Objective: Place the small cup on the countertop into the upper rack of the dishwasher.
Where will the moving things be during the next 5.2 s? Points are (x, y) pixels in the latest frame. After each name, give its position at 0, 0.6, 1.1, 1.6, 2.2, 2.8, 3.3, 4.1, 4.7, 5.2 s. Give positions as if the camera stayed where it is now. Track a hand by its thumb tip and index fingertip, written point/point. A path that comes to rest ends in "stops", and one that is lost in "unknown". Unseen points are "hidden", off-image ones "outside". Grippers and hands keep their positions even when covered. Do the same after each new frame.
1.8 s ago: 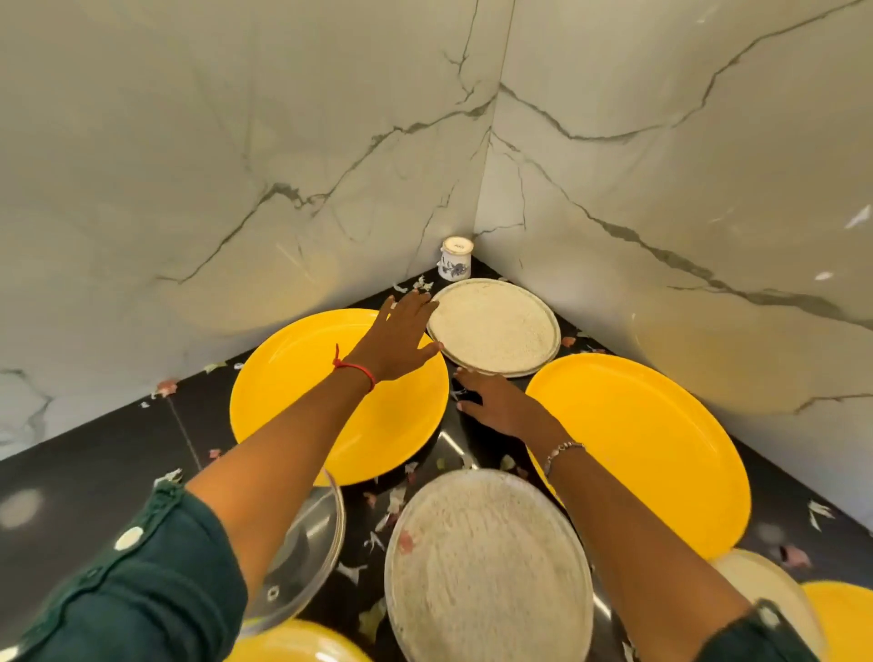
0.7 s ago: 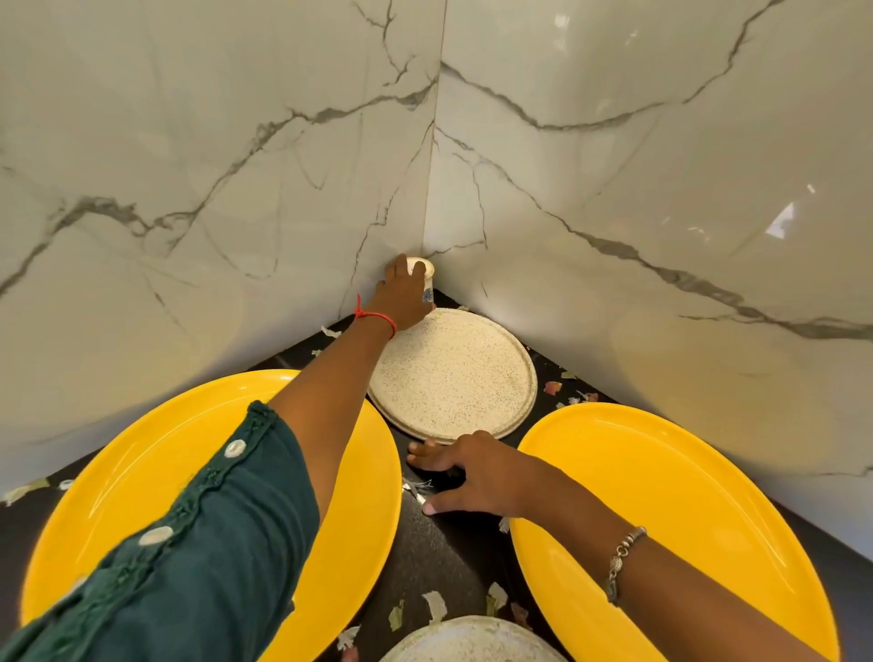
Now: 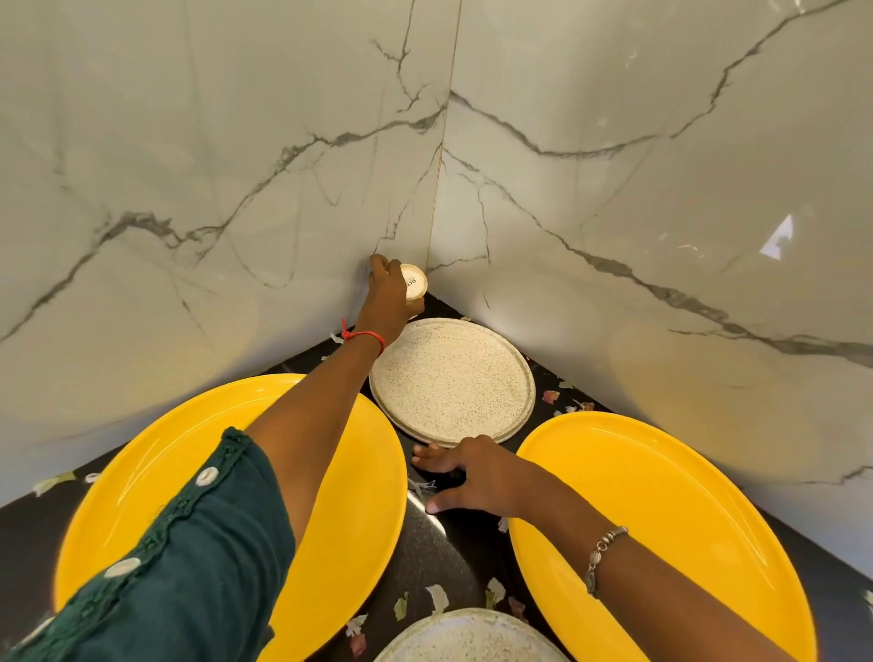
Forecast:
small white cup with blue pattern: (412, 288) (391, 377) outside hidden hidden hidden hidden hidden hidden hidden
left hand: (422, 299)/(400, 267) (412, 370)/(372, 336) (532, 630)/(488, 532) unknown
right hand: (423, 503)/(408, 452) (428, 506)/(418, 450) outside/(538, 586) unknown

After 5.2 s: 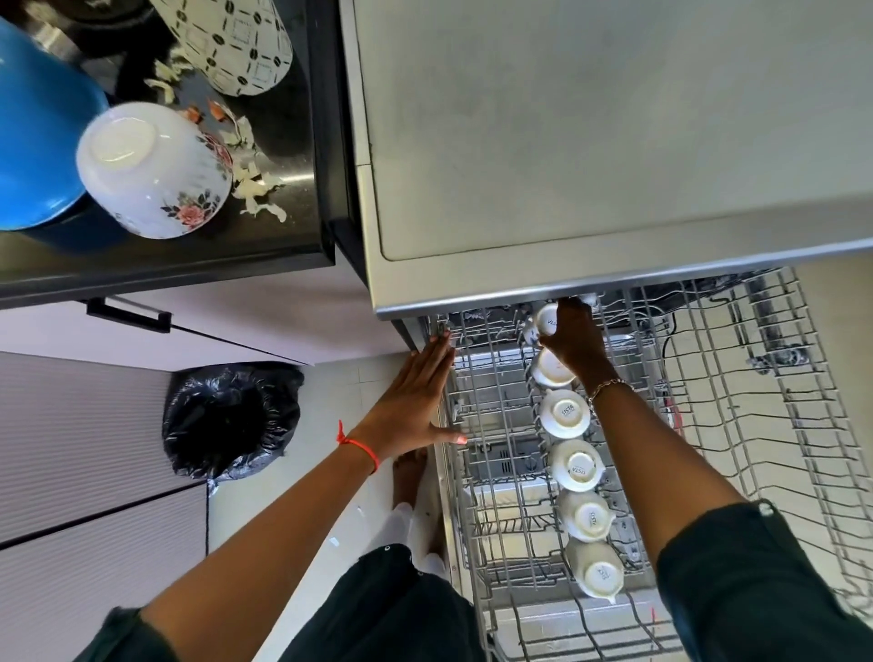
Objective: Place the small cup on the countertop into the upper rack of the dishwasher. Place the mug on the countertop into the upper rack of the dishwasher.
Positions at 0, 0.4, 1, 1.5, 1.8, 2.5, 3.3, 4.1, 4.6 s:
left hand: (470, 436)/(453, 339) (470, 437)/(454, 339) (467, 436)/(454, 340) (461, 433)/(454, 347) (432, 436)/(427, 362) (278, 492)/(261, 424) outside outside outside
right hand: (539, 332)/(561, 299) (534, 338)/(558, 302) (532, 339)/(556, 300) (528, 340)/(550, 306) (513, 372)/(517, 344) (347, 422)/(353, 412) outside outside outside

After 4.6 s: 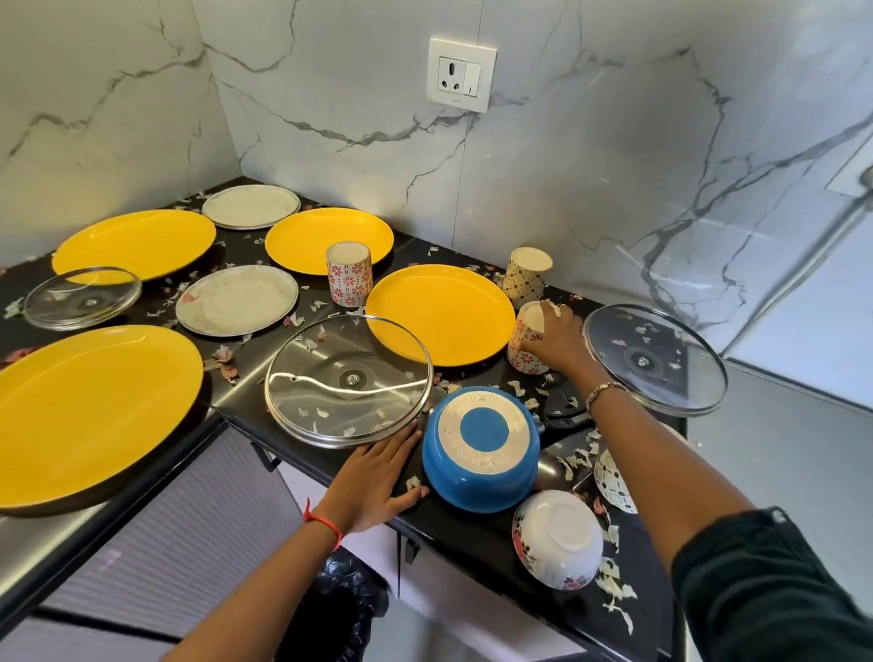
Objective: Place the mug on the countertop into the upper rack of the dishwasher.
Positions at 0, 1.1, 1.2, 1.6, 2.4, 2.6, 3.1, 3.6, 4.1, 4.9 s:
red floral mug: (531, 338) (539, 331) (540, 335) (568, 378) (615, 627) outside outside outside outside outside
left hand: (428, 482)/(420, 421) (426, 482)/(418, 421) (425, 483)/(415, 426) (418, 533)/(410, 468) outside/(486, 601) outside outside outside outside outside
right hand: (521, 341)/(543, 302) (520, 328)/(556, 310) (521, 333)/(557, 313) (546, 377)/(587, 347) (577, 623)/(663, 550) outside outside outside outside outside

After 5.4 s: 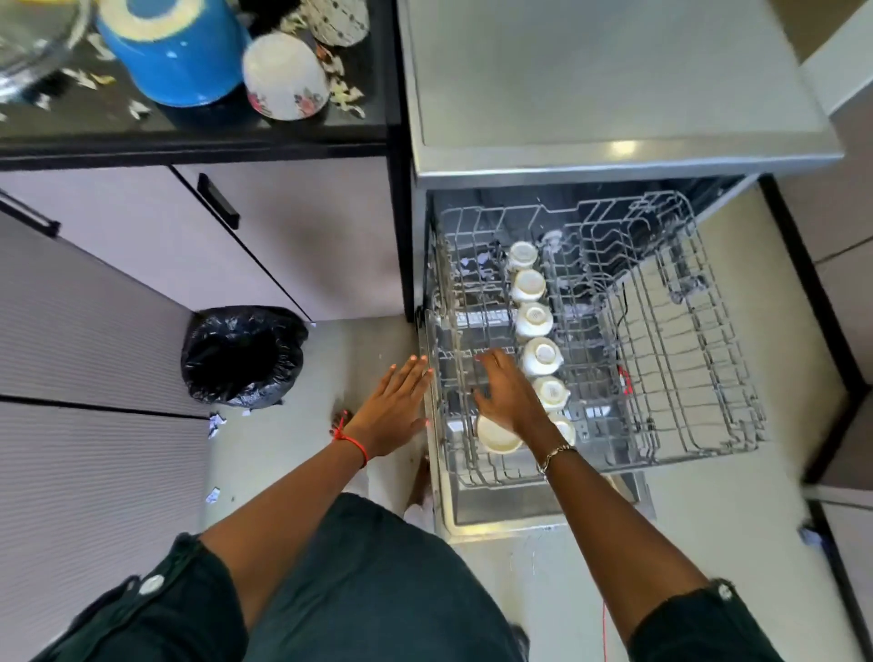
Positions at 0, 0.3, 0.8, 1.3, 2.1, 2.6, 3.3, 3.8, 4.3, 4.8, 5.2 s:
red floral mug: outside outside outside outside outside outside outside outside outside (85, 94) (258, 200)
left hand: (429, 412)/(430, 362) (362, 337)/(356, 288) (152, 137)/(122, 81) outside outside outside outside outside outside (90, 167)/(55, 123) (244, 242)/(216, 193)
right hand: (478, 390)/(478, 354) (391, 292)/(389, 279) (192, 67)/(195, 67) outside outside outside outside outside outside (36, 101)/(47, 15) (228, 220)/(232, 148)

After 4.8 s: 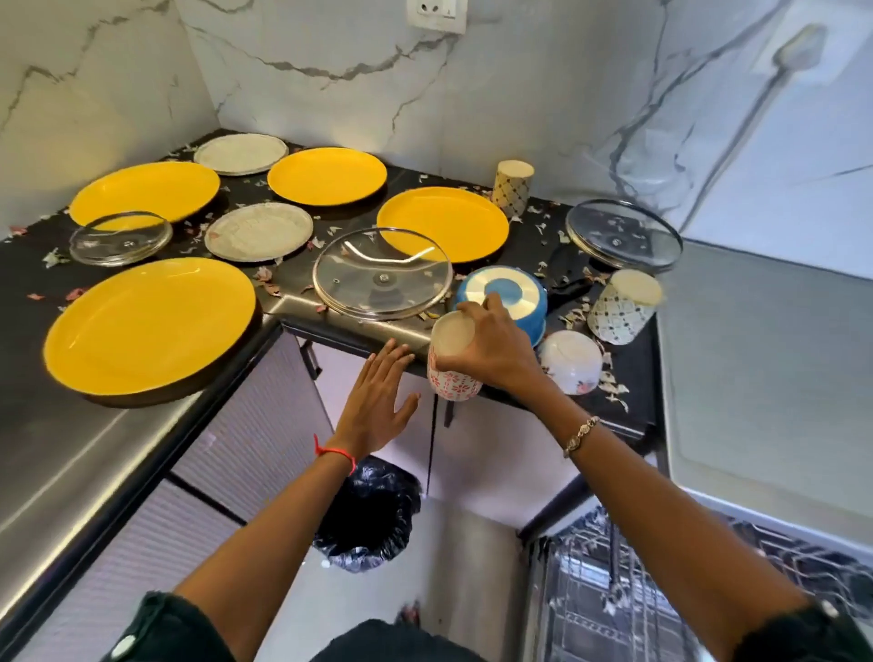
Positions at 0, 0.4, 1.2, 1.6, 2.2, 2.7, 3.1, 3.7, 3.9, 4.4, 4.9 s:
red floral mug: (454, 356) (537, 468) outside outside outside outside outside outside stops
left hand: (416, 389)/(409, 353) (493, 483)/(487, 433) outside/(647, 622) outside/(662, 661) outside outside outside outside outside (624, 633)/(629, 575) (544, 466)/(548, 430)
right hand: (430, 358)/(459, 306) (511, 482)/(530, 418) outside/(717, 642) outside outside outside outside outside outside (668, 597)/(668, 593) (592, 443)/(598, 456)

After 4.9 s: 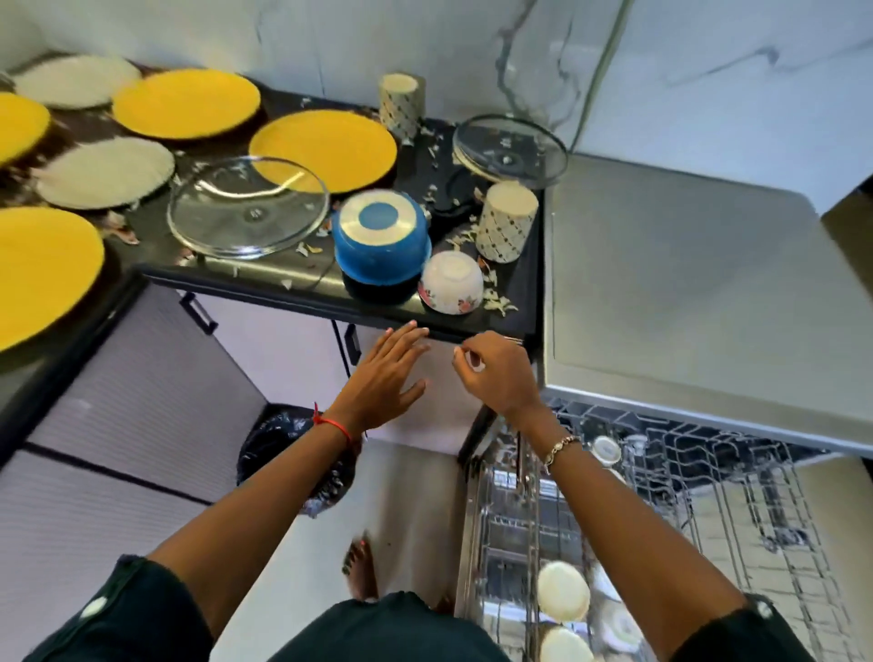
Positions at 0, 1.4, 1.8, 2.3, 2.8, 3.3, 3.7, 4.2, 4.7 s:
white mug with black lattice pattern: (506, 221) (494, 220) (493, 222) (500, 241) (536, 323) (585, 469) (600, 523) (566, 517) (553, 522)
left hand: (423, 379)/(426, 345) (337, 287)/(323, 251) (337, 288)/(323, 252) (346, 302)/(329, 261) (404, 379)/(395, 333) (500, 494)/(490, 428) (532, 566)/(533, 492) (534, 567)/(538, 501) (533, 570)/(537, 503)
right hand: (461, 351)/(466, 362) (483, 218)/(518, 184) (479, 219)/(522, 186) (480, 235)/(537, 211) (512, 322)/(579, 289) (563, 481)/(620, 436) (579, 539)/(627, 495) (561, 546)/(585, 487) (549, 553)/(566, 492)

